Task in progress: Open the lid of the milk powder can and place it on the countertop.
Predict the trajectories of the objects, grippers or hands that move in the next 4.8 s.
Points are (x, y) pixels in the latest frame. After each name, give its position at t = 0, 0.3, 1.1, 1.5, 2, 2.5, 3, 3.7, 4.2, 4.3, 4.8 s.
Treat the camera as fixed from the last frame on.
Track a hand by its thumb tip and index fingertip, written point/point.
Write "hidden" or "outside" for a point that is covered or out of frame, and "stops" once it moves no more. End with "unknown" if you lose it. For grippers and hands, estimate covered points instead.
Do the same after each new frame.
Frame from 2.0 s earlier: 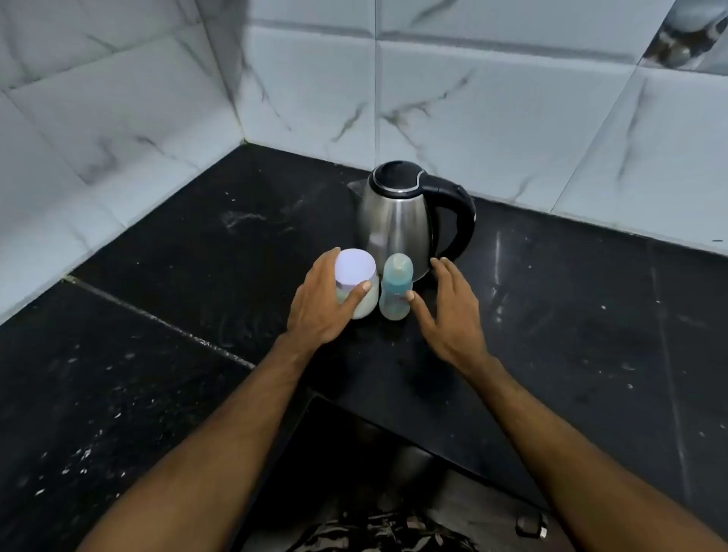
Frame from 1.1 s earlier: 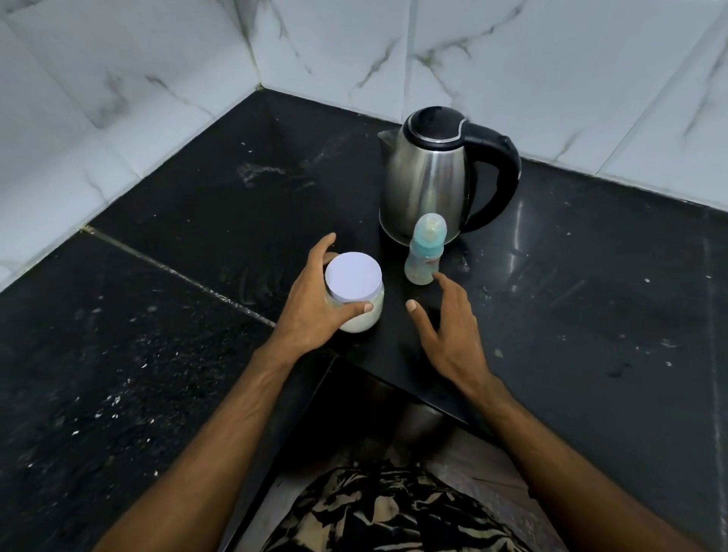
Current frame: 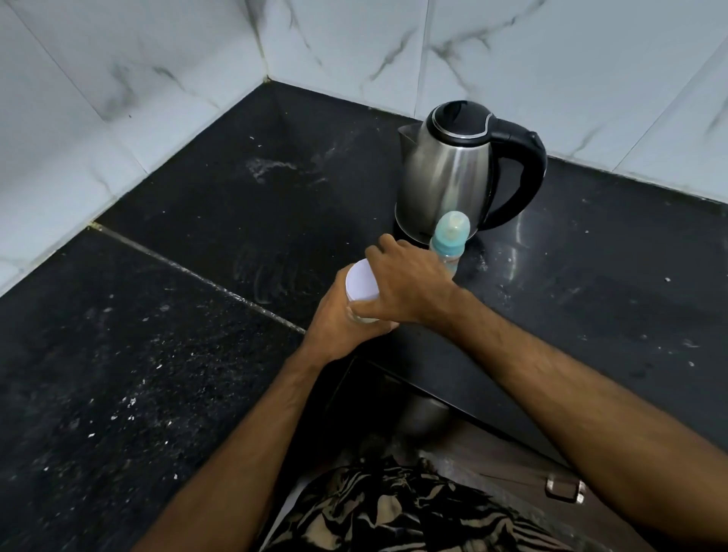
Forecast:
left hand: (396, 326)/(385, 267) (394, 323)/(375, 266) (402, 322)/(385, 269) (395, 329)/(379, 271) (387, 331)/(381, 273) (391, 334)/(373, 267) stops
right hand: (347, 301)/(367, 254) (348, 305)/(359, 261) (346, 305)/(369, 259) (365, 316)/(340, 267) (369, 310)/(356, 242) (359, 323)/(356, 248) (354, 313)/(365, 241) (354, 323)/(357, 235) (354, 307)/(365, 237) (356, 311)/(355, 243) (353, 327)/(347, 249)

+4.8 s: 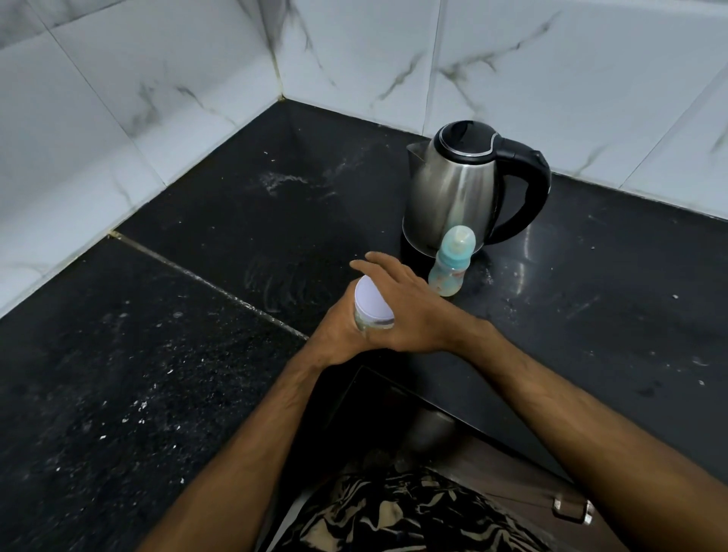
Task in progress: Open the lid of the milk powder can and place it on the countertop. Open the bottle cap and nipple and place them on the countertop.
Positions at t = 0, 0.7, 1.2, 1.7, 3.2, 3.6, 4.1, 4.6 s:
clear jar of milk powder: (371, 323) (367, 321) (370, 321) (367, 321) (383, 311) stops
round lavender jar lid: (378, 298) (379, 295) (379, 296) (378, 296) (447, 362) (451, 367) stops
left hand: (399, 337)/(378, 279) (411, 330)/(382, 284) (401, 340)/(379, 277) (393, 343)/(379, 281) (401, 345)/(378, 284) (403, 337)/(373, 268) (441, 268)/(417, 223) (474, 288)/(451, 234)
right hand: (360, 336)/(356, 260) (363, 328)/(363, 260) (361, 331)/(363, 255) (362, 323)/(365, 261) (440, 395)/(457, 339) (446, 370)/(461, 322) (471, 276)/(491, 243) (453, 261)/(456, 226)

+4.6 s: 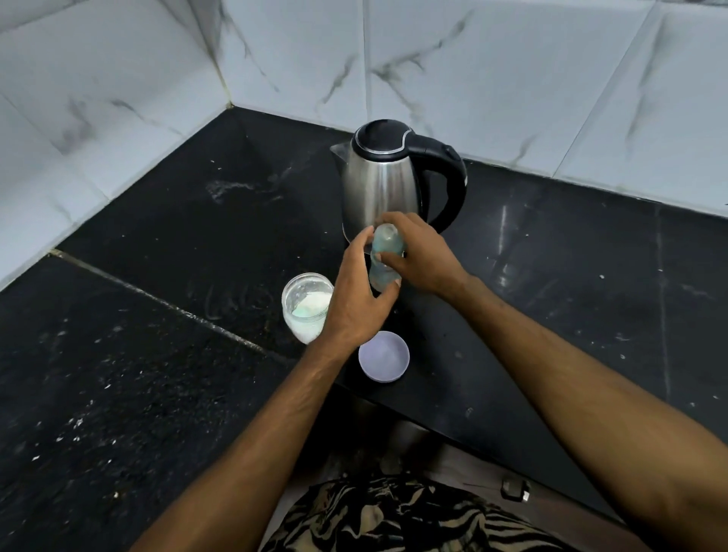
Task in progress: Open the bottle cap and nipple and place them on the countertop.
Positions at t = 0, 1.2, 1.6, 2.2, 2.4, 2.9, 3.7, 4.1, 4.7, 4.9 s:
clear baby bottle: (384, 271) (418, 304) stops
clear domed bottle cap: (387, 238) (430, 272) (444, 232) (542, 280) (537, 286) stops
bottle nipple with teal ring: (386, 252) (423, 287) (424, 285) (422, 283) (421, 283) (423, 281) stops
left hand: (394, 281)/(369, 231) (440, 300)/(427, 269) (447, 302)/(432, 274) (447, 305)/(429, 281) (447, 305)/(429, 280) (443, 302)/(431, 286) (438, 307)/(430, 277) stops
right hand: (378, 256)/(380, 222) (412, 287)/(426, 250) (429, 248)/(448, 213) (521, 284)/(548, 266) (516, 291)/(543, 273) (423, 284)/(452, 245) (399, 288)/(407, 257) (402, 290)/(426, 266) (407, 294)/(431, 246) (414, 293)/(432, 244)

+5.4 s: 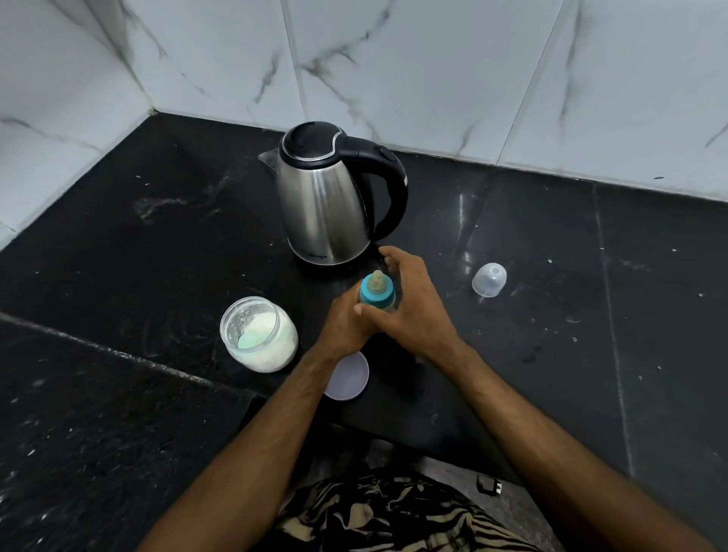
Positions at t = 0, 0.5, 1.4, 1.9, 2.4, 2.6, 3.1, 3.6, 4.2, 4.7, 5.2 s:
bottle nipple with teal ring: (377, 288) (378, 286) (378, 286) (377, 287) (378, 286) (378, 286) (423, 281) (475, 305) (475, 307) (476, 308) (475, 316)
left hand: (396, 313)/(387, 287) (398, 311)/(391, 287) (395, 309)/(388, 287) (396, 311)/(390, 288) (397, 309)/(390, 285) (395, 309)/(388, 285) (398, 318)/(387, 288) (397, 317)/(382, 288) (395, 318)/(382, 291) (403, 324)/(383, 288) (384, 339)/(352, 288)
right hand: (359, 308)/(381, 251) (357, 303)/(385, 252) (362, 303)/(379, 253) (358, 308)/(380, 253) (358, 298)/(383, 247) (362, 306)/(374, 250) (412, 295)/(421, 260) (467, 324)/(467, 291) (469, 328)/(472, 295) (460, 329)/(470, 293) (454, 323)/(468, 292)

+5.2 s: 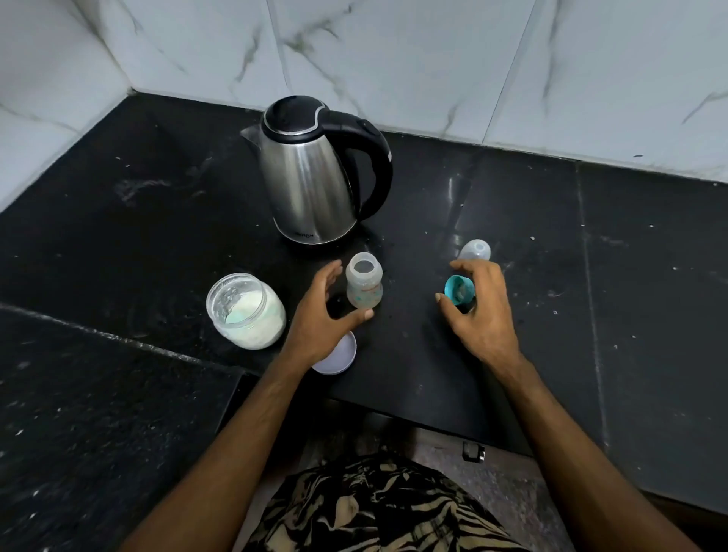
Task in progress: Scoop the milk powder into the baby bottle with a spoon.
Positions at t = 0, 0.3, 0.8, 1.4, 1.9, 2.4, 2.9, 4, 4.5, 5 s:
clear jar of milk powder: (247, 312) (247, 312) (247, 312) (247, 313) (255, 320) (254, 322) (252, 325) (253, 327) (254, 324) (250, 321)
small mint green scoop: (237, 316) (237, 316) (237, 316) (246, 319) (253, 321) (244, 319) (243, 337) (245, 341) (237, 331) (234, 314)
left hand: (371, 314)/(339, 265) (336, 346)/(317, 307) (249, 347)/(211, 333) (275, 341)/(232, 287) (281, 350)/(237, 292) (282, 344)/(239, 293) (280, 353)/(229, 299) (279, 354)/(229, 300) (279, 352)/(228, 298) (275, 350)/(222, 298)
right hand: (439, 297)/(452, 266) (374, 322)/(382, 301) (293, 315)/(294, 300) (246, 315)/(258, 323) (275, 325)/(278, 329) (255, 312)/(246, 304) (248, 322)/(246, 315) (257, 324)/(257, 320) (249, 317)/(250, 317) (250, 302)/(250, 303)

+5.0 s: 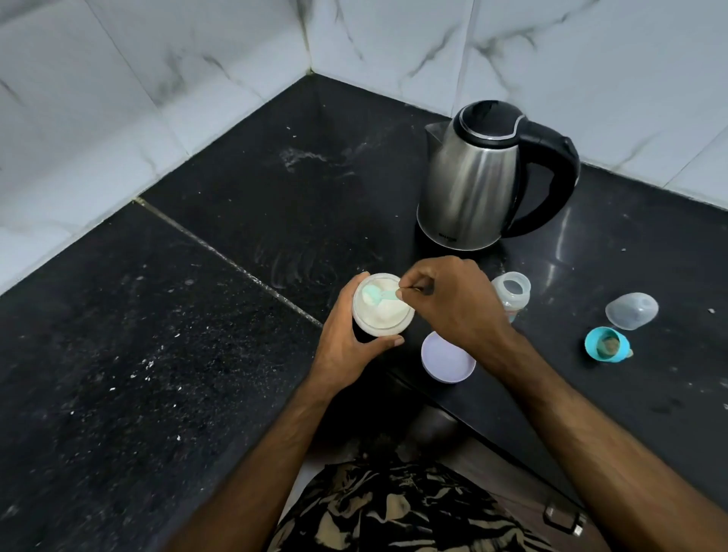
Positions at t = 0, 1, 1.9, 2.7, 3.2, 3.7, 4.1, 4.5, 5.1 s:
small mint green scoop: (379, 295) (378, 298) (376, 304) (372, 314) (376, 299) (381, 296) (382, 298) (381, 298) (375, 302)
right hand: (402, 289)/(401, 290) (397, 292)/(397, 292) (397, 287)/(394, 289) (390, 307)/(389, 309) (399, 292)/(402, 292) (407, 287)/(412, 289) (406, 292)/(410, 291) (405, 291)/(408, 289) (397, 296)/(400, 293)

